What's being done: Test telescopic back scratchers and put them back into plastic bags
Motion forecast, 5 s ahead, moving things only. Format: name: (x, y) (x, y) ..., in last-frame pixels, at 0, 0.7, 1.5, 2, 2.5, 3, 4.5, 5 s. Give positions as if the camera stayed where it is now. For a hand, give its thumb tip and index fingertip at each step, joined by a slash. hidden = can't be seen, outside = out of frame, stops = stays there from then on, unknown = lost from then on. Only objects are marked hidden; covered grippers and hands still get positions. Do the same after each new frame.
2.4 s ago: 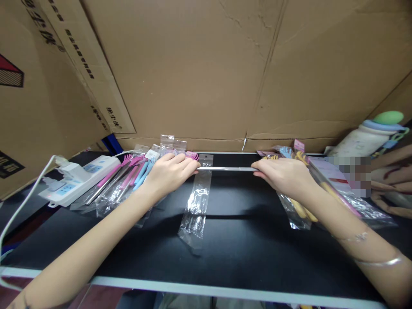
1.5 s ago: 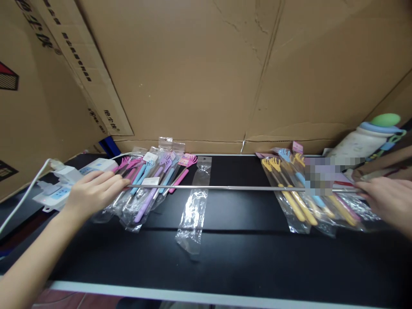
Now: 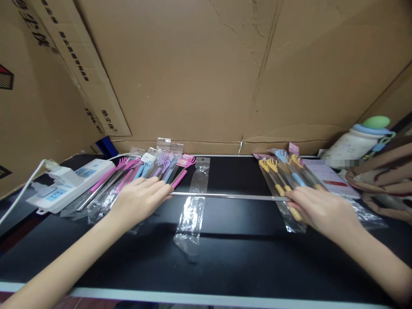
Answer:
blue telescopic back scratcher: (229, 197) (232, 190) (224, 194) (236, 192) (234, 191) (240, 197) (227, 203) (230, 197)
left hand: (174, 194)/(167, 197) (118, 185)/(120, 187) (192, 190)/(187, 191) (145, 184)/(141, 187) (114, 181)/(116, 182) (130, 185)/(128, 186) (211, 201)/(203, 203) (137, 187)/(131, 194)

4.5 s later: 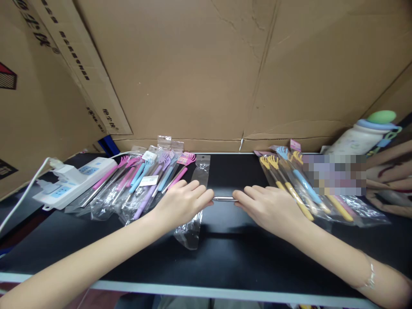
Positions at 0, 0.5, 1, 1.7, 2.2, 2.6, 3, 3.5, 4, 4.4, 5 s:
blue telescopic back scratcher: (227, 199) (229, 193) (230, 188) (220, 196) (228, 180) (238, 182) (232, 180) (226, 185) (226, 191) (223, 182) (224, 185)
left hand: (211, 197)/(203, 198) (138, 183)/(132, 190) (117, 186)/(113, 190) (180, 189)/(177, 195) (179, 176)/(174, 181) (127, 173)/(121, 180) (133, 173)/(132, 175) (198, 181)/(192, 186) (215, 188)/(211, 190) (201, 182)/(196, 179) (201, 183)/(196, 182)
right hand: (239, 197)/(242, 199) (317, 192)/(318, 189) (340, 193)/(337, 186) (250, 195)/(251, 196) (270, 183)/(276, 181) unknown

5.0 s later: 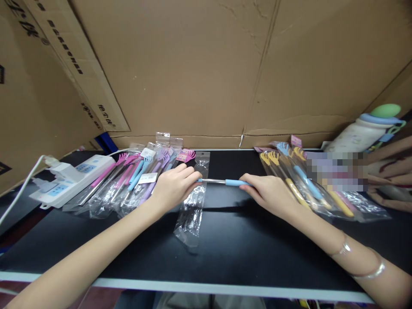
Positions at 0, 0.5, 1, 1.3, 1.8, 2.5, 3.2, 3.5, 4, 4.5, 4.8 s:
left hand: (201, 180)/(196, 179) (198, 178)/(199, 173) (201, 188)/(197, 181) (199, 184)/(197, 179) (198, 181)/(198, 169) (197, 179)/(192, 173) (196, 181)/(192, 176) (196, 182)/(193, 177) (197, 183)/(195, 179) (198, 184)/(196, 181) (200, 186)/(197, 182)
right hand: (242, 185)/(244, 187) (245, 182)/(248, 182) (244, 185)/(249, 186) (243, 186)/(245, 183) (245, 182)/(246, 177) (244, 182)/(245, 178) (242, 186)/(245, 187) (243, 184)/(245, 185) (242, 185)/(245, 187) (241, 187)/(245, 190) (239, 188)/(241, 190)

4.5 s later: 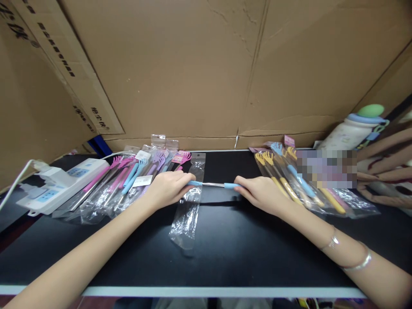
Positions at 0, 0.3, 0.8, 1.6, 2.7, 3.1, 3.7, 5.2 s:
blue telescopic back scratcher: (221, 185) (223, 187) (223, 189) (225, 190) (238, 188) (246, 195) (245, 196) (242, 190)
clear plastic bag: (188, 204) (188, 204) (188, 204) (188, 204) (202, 199) (203, 200) (206, 198) (216, 186)
left hand: (193, 185)/(191, 182) (195, 187)/(192, 183) (198, 191)/(192, 188) (199, 189)/(203, 180) (196, 237)/(211, 196) (198, 233)/(211, 197) (200, 224)/(212, 203) (212, 203)/(219, 195)
right hand: (236, 186)/(240, 190) (234, 188)/(236, 190) (232, 192)/(235, 190) (233, 191)/(227, 187) (231, 187)/(230, 178) (240, 187)/(237, 183) (238, 188)/(237, 188) (225, 200)/(228, 198)

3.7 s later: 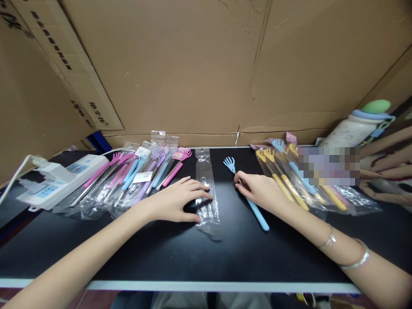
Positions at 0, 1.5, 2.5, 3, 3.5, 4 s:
blue telescopic back scratcher: (246, 192) (243, 186) (243, 186) (243, 186) (249, 192) (266, 190)
clear plastic bag: (207, 194) (217, 182) (216, 185) (212, 184) (207, 180) (200, 175)
left hand: (200, 220)/(213, 199) (213, 199)/(220, 191) (208, 203)/(218, 203) (211, 205)/(216, 207) (209, 204)/(210, 204) (200, 189)/(203, 188)
right hand: (239, 184)/(238, 184) (226, 196)/(229, 195) (226, 202)/(227, 194) (228, 203)/(227, 202) (249, 191)/(255, 193) (279, 190)/(286, 198)

